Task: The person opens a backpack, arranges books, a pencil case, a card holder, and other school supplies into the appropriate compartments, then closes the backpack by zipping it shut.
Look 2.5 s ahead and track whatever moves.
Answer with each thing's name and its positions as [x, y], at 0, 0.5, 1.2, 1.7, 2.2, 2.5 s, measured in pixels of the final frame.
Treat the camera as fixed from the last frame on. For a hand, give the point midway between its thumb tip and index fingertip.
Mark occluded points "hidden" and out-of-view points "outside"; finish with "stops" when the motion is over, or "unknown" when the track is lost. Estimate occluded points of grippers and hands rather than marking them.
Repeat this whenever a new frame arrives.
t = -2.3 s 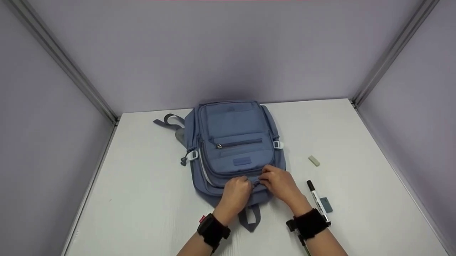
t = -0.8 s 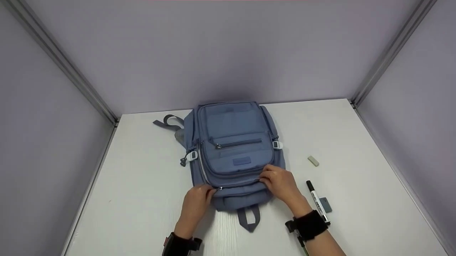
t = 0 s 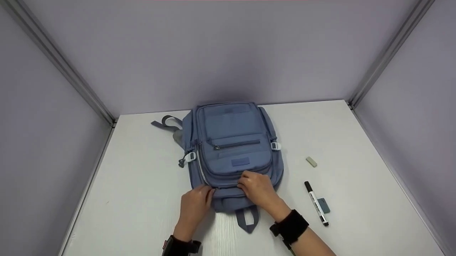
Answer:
left hand: [211, 191] [201, 187] [192, 179] [189, 170] [190, 157] [189, 154]

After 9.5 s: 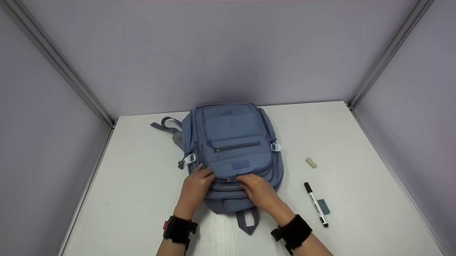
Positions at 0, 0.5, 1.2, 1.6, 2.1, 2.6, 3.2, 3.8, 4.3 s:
left hand: [212, 176] [210, 176] [238, 175] [236, 175] [236, 175] stops
right hand: [237, 183] [256, 180] [254, 179] [261, 176] [273, 168] [277, 161] [275, 147] [272, 136] [270, 153]

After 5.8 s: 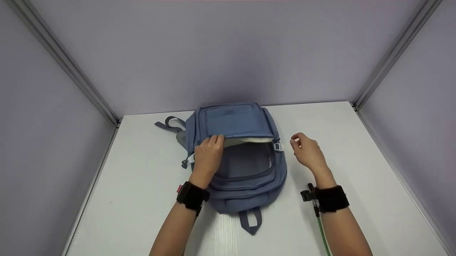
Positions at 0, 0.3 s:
left hand: [219, 138] [217, 126]
right hand: [290, 140] [304, 159]

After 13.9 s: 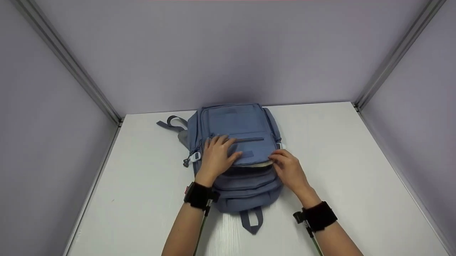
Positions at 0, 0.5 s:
right hand: [270, 161] [277, 144]

